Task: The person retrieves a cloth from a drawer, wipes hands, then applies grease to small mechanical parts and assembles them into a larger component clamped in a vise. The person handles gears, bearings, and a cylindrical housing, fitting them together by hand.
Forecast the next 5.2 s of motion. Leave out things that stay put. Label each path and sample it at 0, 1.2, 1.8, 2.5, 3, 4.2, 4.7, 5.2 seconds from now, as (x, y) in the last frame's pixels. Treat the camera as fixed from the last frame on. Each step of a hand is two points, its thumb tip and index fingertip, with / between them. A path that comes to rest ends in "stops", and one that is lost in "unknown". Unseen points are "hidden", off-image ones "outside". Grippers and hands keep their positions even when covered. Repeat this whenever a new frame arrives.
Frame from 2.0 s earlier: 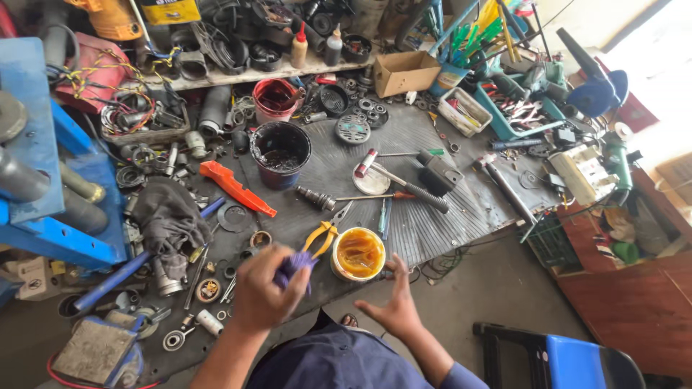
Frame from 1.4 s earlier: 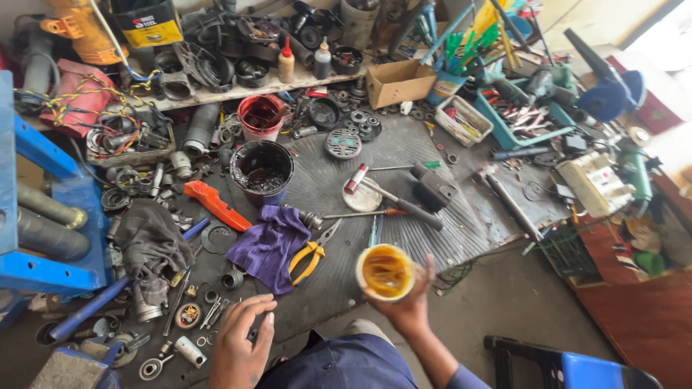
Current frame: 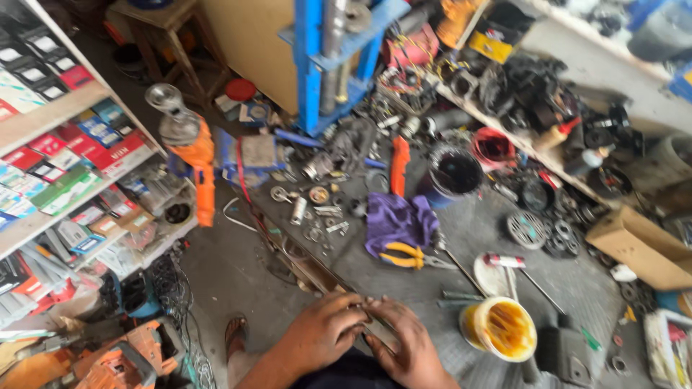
left hand: (359, 332)/(363, 316) (187, 153)/(170, 125) (185, 149)/(167, 126) (182, 155)/(170, 127) (184, 156)/(171, 128) (186, 158)/(173, 129) (183, 155)/(171, 126) (184, 161)/(176, 147)
right hand: (371, 340)/(380, 309) (242, 270)/(245, 259) (223, 232)/(223, 218) (194, 213)/(200, 202) (195, 219)/(201, 207) (201, 224)/(208, 215) (200, 223)/(205, 214) (197, 223)/(201, 212)

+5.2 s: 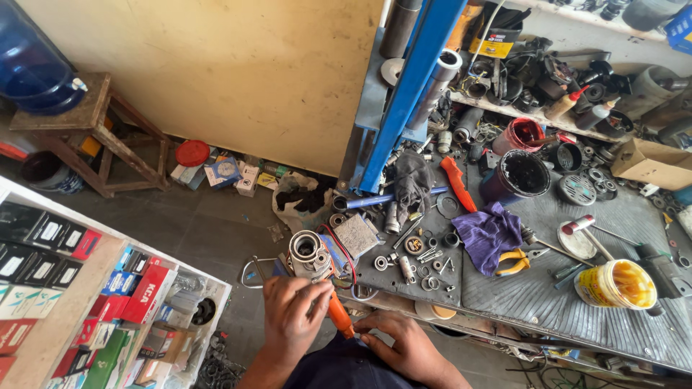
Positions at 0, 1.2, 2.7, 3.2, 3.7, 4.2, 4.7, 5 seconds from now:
small metal gear: hidden hidden hidden hidden hidden (412, 267) (321, 255) (322, 259)
left hand: (332, 290)/(326, 284) (333, 341)/(328, 335) (418, 298)/(424, 285) (413, 296)/(402, 275) (409, 312)/(391, 293) (347, 314)/(330, 296) (273, 324)/(248, 300) (272, 328)/(252, 304)
right hand: (364, 341)/(357, 327) (340, 359)/(340, 345) (435, 313)/(432, 301) (459, 274)/(460, 265) (435, 270)/(441, 259) (403, 272)/(407, 256) (320, 266)/(322, 245) (321, 272)/(325, 242)

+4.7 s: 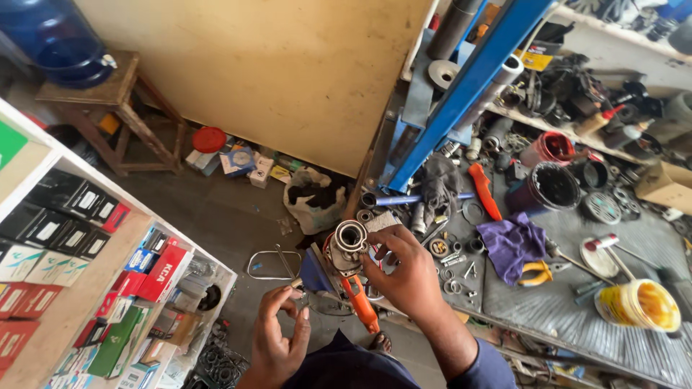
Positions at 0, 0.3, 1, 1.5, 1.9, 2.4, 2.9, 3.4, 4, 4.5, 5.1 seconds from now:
tub of yellow grease: (638, 306) (638, 306) (638, 306) (638, 306) (638, 306) (638, 306) (638, 306) (650, 306) (526, 294) (549, 288) (549, 288)
small metal gear: (364, 249) (364, 253) (362, 253) (402, 297) (452, 314) (514, 312) (576, 347) (619, 378) (561, 326) (563, 319) (562, 327)
left hand: (307, 313)/(287, 287) (305, 318)/(289, 292) (309, 318)/(297, 295) (355, 318)/(350, 303) (409, 307)/(412, 293) (482, 296)/(491, 278) (629, 331)/(638, 260) (668, 335)/(661, 261) (525, 320)/(512, 258) (527, 330)/(537, 288) (537, 333)/(534, 295)
right hand: (363, 259)/(366, 239) (362, 265)/(368, 236) (358, 265)/(366, 243) (401, 309)/(404, 289) (449, 324)/(454, 311) (511, 319)/(516, 307) (571, 352)/(579, 343) (618, 380)/(621, 374) (557, 333)/(564, 321) (557, 326)/(569, 315) (558, 337)/(567, 324)

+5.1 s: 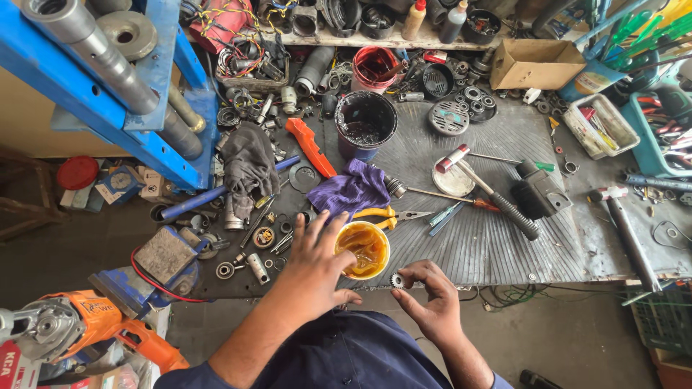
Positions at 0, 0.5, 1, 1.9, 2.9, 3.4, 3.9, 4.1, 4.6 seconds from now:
small metal gear: (398, 280) (397, 275) (401, 282) (360, 290) (355, 286) (360, 285) (371, 282) (386, 270) (419, 260)
left hand: (358, 304)/(351, 262) (355, 312)/(344, 267) (374, 310)/(366, 279) (356, 360)/(347, 285) (346, 349)/(343, 275) (309, 347)/(345, 281) (318, 342)/(353, 280) (347, 327)/(355, 269) (398, 300)/(376, 258)
right hand: (395, 293)/(402, 275) (393, 287)/(399, 269) (397, 295)/(400, 276) (361, 308)/(361, 279) (363, 290)/(355, 272) (371, 288)/(369, 281) (380, 286)/(377, 277) (397, 273)/(396, 264) (425, 270)/(430, 261)

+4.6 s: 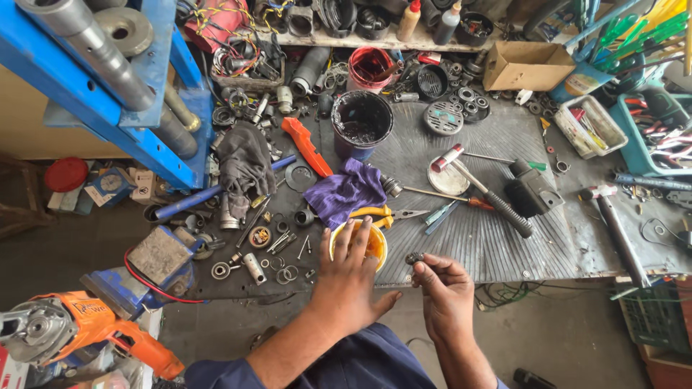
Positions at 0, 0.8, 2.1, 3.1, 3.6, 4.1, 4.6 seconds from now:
small metal gear: (414, 258) (362, 280) (350, 298) (256, 351) (226, 383) outside outside
left hand: (394, 297)/(372, 256) (339, 346)/(351, 270) (305, 367)/(347, 290) outside/(232, 343) outside/(176, 376) outside/(170, 382) outside
right hand: (420, 268)/(425, 259) (371, 287)/(394, 256) (357, 301)/(364, 264) (262, 353)/(273, 312) outside/(259, 353) outside outside

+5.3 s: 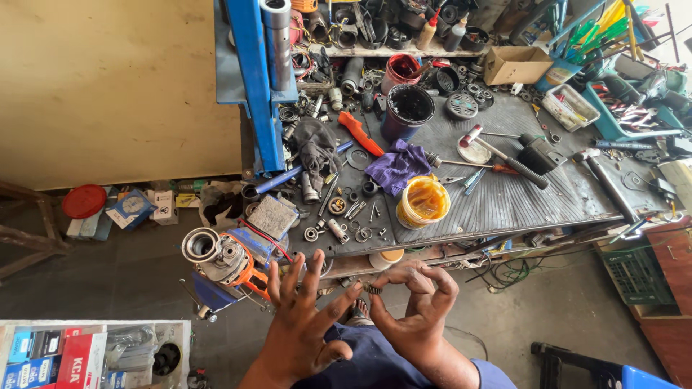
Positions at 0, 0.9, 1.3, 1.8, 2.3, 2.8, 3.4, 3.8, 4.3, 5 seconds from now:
small metal gear: (372, 290) (382, 276) (411, 261) (473, 232) (462, 219) (449, 211) (448, 214) (438, 220) (435, 215) (349, 238)
left hand: (352, 354)/(358, 284) (367, 343)/(376, 284) (387, 278)/(391, 243) (438, 236)/(428, 207) (453, 224)/(436, 213) (459, 242)/(451, 205) (460, 237)/(449, 207) (443, 232)/(437, 212) (444, 213)/(442, 199) (363, 293)/(340, 249)
right hand: (372, 295)/(419, 272) (384, 283)/(414, 259) (411, 269)/(452, 242) (470, 240)/(509, 221) (460, 227)/(494, 202) (445, 219)/(462, 196) (442, 216)/(457, 194) (436, 224)/(452, 184) (438, 222)/(451, 181) (353, 238)/(352, 205)

